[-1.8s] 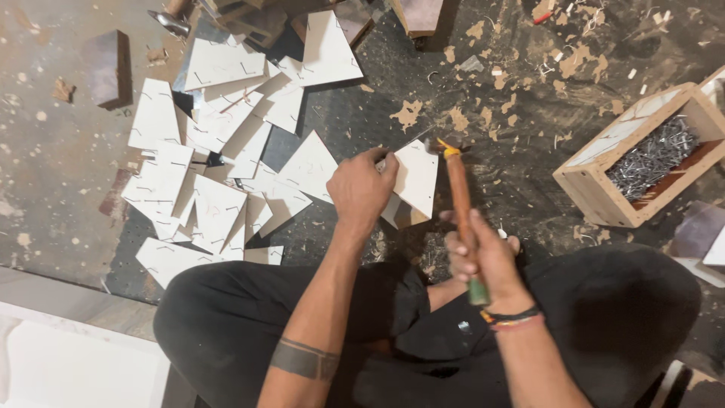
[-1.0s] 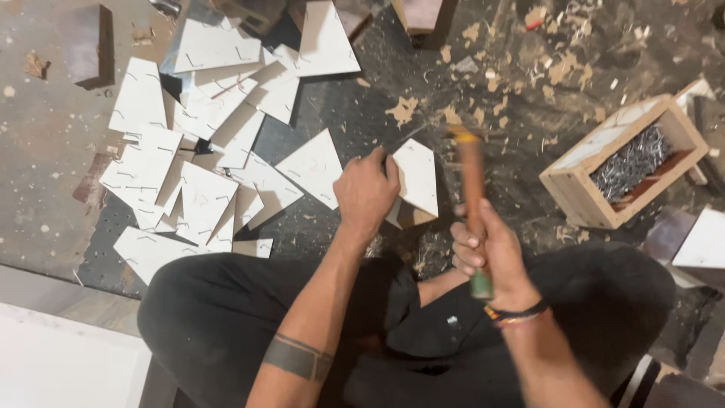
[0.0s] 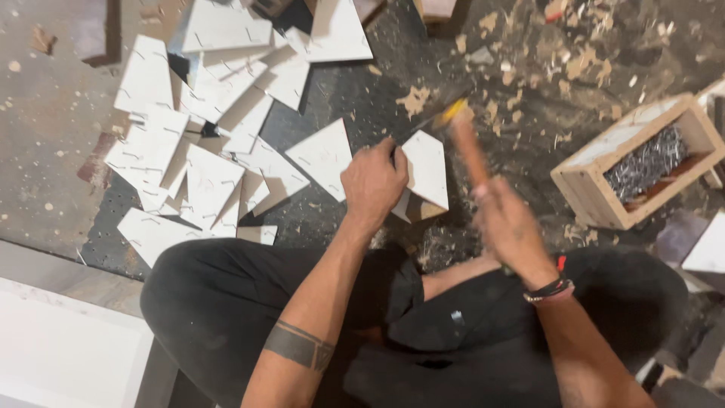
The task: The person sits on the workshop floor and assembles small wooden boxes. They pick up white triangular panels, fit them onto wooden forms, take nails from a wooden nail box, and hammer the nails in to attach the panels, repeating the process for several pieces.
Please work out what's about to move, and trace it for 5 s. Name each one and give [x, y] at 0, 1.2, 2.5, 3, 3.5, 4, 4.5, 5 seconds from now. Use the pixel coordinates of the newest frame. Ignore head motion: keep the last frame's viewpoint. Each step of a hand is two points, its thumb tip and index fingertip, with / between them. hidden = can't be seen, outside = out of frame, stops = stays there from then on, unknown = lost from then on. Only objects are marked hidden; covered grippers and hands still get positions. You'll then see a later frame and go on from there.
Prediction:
wooden-handled hammer with yellow collar: [476, 164] [510, 185] [456, 169] [456, 173] [458, 171] [490, 153] [456, 174] [412, 161]
small tapered wooden box with white panels: [419, 177] [417, 165] [409, 127] [399, 130] [401, 133] [398, 134] [396, 136] [386, 134]
left hand: [398, 151]/[393, 151] [408, 107]/[393, 98] [411, 136]/[391, 126] [404, 136]/[383, 125] [404, 139]/[384, 128] [401, 143]/[380, 131] [400, 143]/[381, 136] [394, 143]/[374, 132]
right hand: [483, 192]/[479, 202] [494, 210]/[497, 204] [447, 196]/[454, 176] [460, 191]/[453, 196] [458, 195]/[455, 206] [476, 198]/[466, 201] [448, 201]/[446, 210] [420, 189]/[426, 189]

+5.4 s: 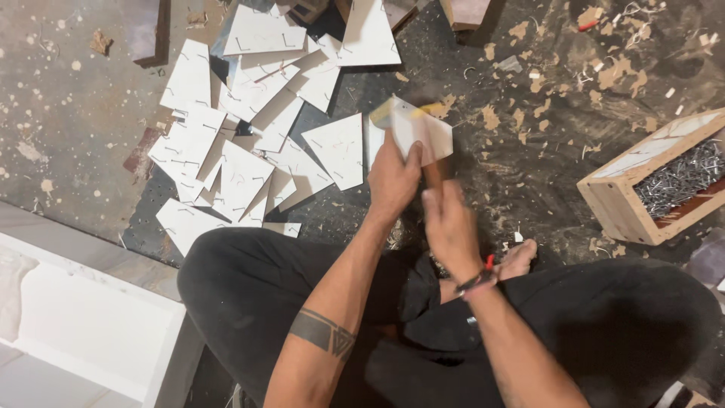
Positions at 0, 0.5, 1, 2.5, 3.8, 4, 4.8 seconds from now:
wooden-handled hammer with yellow collar: [433, 168] [436, 155] [468, 129] [503, 148] [478, 174] [476, 178] [446, 223]
small tapered wooden box with white panels: [410, 131] [400, 133] [404, 134] [407, 139] [411, 144] [411, 139] [412, 147]
left hand: [415, 144]/[396, 133] [414, 144]/[393, 128] [415, 148]/[394, 125] [418, 149]/[398, 127] [400, 120]/[370, 104] [400, 104]/[389, 96] [395, 107]/[391, 103]
right hand: [439, 180]/[444, 185] [438, 185]/[441, 195] [463, 178]/[460, 179] [473, 190]/[466, 194] [477, 205]/[459, 218] [478, 207]/[460, 218] [458, 243]/[455, 254]

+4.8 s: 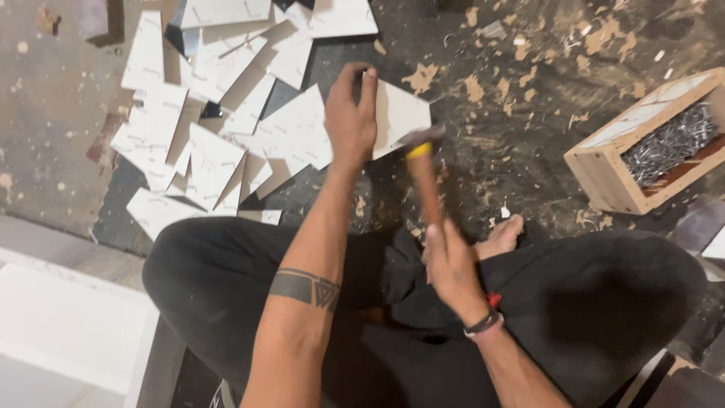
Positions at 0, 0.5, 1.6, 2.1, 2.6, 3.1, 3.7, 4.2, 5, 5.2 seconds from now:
wooden-handled hammer with yellow collar: [429, 196] [439, 189] [425, 207] [432, 197] [426, 202] [429, 196] [547, 182] [557, 185] [592, 182] [455, 176]
right hand: [442, 216]/[439, 228] [447, 227]/[440, 238] [436, 233]/[438, 234] [428, 239]/[434, 241] [434, 234]/[438, 235] [429, 233]/[434, 231] [490, 226]/[483, 219] [495, 224]/[479, 223] [497, 217]/[483, 216] [451, 203]/[445, 207]

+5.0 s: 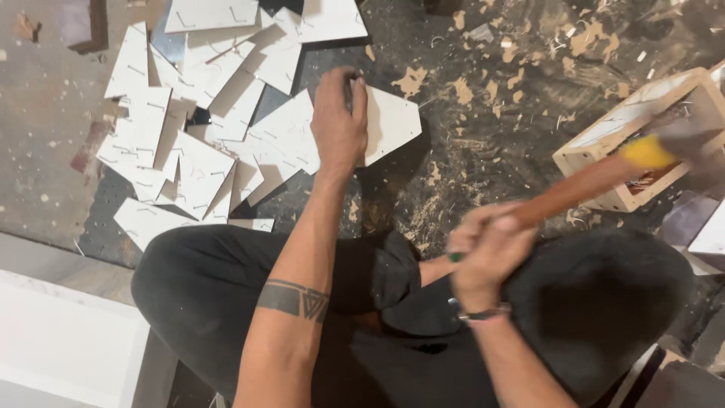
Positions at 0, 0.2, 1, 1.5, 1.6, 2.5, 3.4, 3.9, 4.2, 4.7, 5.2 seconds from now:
wooden-handled hammer with yellow collar: [583, 185] [447, 180] [484, 176] [477, 177] [478, 179] [426, 192] [425, 188] [472, 175] [479, 175] [484, 173] [476, 174]
small tapered wooden box with white panels: [381, 124] [377, 123] [378, 123] [377, 127] [378, 126] [363, 123] [360, 122] [393, 101] [399, 113] [423, 140] [393, 118]
left hand: [360, 84]/[354, 77] [359, 81]/[351, 72] [414, 152]/[417, 122] [396, 144]/[413, 133] [395, 157]/[408, 115] [376, 154]/[370, 94] [374, 148]/[370, 91] [403, 125]/[365, 54] [368, 132]/[348, 79] [397, 150]/[398, 95] [386, 111]/[367, 94]
right hand: [490, 221]/[476, 220] [443, 207]/[438, 211] [492, 201]/[460, 209] [467, 201]/[455, 211] [470, 201]/[457, 210] [425, 219]/[429, 226] [424, 208]/[422, 218] [460, 200]/[447, 210] [470, 197]/[454, 206] [492, 202]/[457, 203] [461, 200]/[448, 207]

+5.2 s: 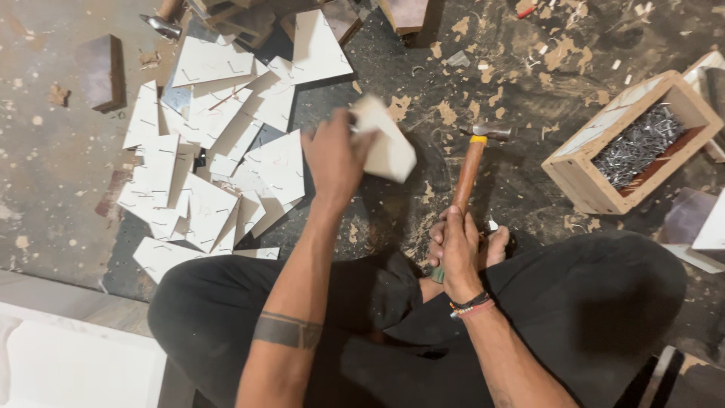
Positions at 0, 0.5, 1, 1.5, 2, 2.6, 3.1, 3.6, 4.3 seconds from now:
wooden-handled hammer with yellow collar: [466, 185] [412, 187] [422, 184] [420, 177] [426, 156] [512, 146] [412, 194] [472, 165] [386, 200]
small tapered wooden box with white panels: [382, 141] [352, 124] [350, 125] [347, 126] [344, 128] [342, 127] [340, 131] stops
left hand: [374, 135]/[356, 121] [339, 117]/[335, 116] [337, 118]/[325, 115] [334, 113]/[317, 107] [332, 118]/[312, 113] [331, 118]/[318, 110] [317, 116]/[318, 114] [313, 121]/[322, 119] [313, 121]/[336, 123]
right hand: [454, 211]/[443, 218] [413, 213]/[414, 218] [423, 207]/[424, 212] [424, 202]/[430, 214] [434, 199]/[434, 209] [428, 186]/[424, 197] [411, 230]/[406, 233] [443, 227]/[429, 221] [392, 228]/[400, 235]

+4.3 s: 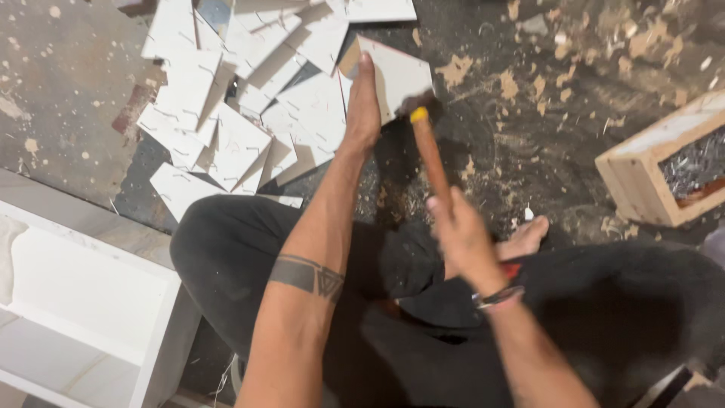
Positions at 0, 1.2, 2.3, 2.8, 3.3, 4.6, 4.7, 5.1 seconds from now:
wooden-handled hammer with yellow collar: [433, 162] [490, 156] [474, 157] [477, 146] [482, 146] [476, 146] [474, 153] [566, 145]
small tapered wooden box with white panels: [387, 80] [431, 102] [426, 110] [422, 108] [420, 108] [449, 135] [449, 135] [459, 137]
left hand: [366, 60]/[385, 69] [426, 91]/[386, 55] [417, 92]/[392, 58] [415, 88]/[387, 53] [416, 98]/[381, 57] [405, 114]/[399, 68] [422, 126]/[421, 78] [425, 121]/[421, 100]
right hand: [434, 194]/[440, 203] [476, 186]/[468, 198] [464, 177]/[462, 190] [465, 177]/[465, 191] [472, 180]/[467, 194] [483, 178]/[462, 195] [480, 188]/[461, 204] [549, 198]/[522, 205]

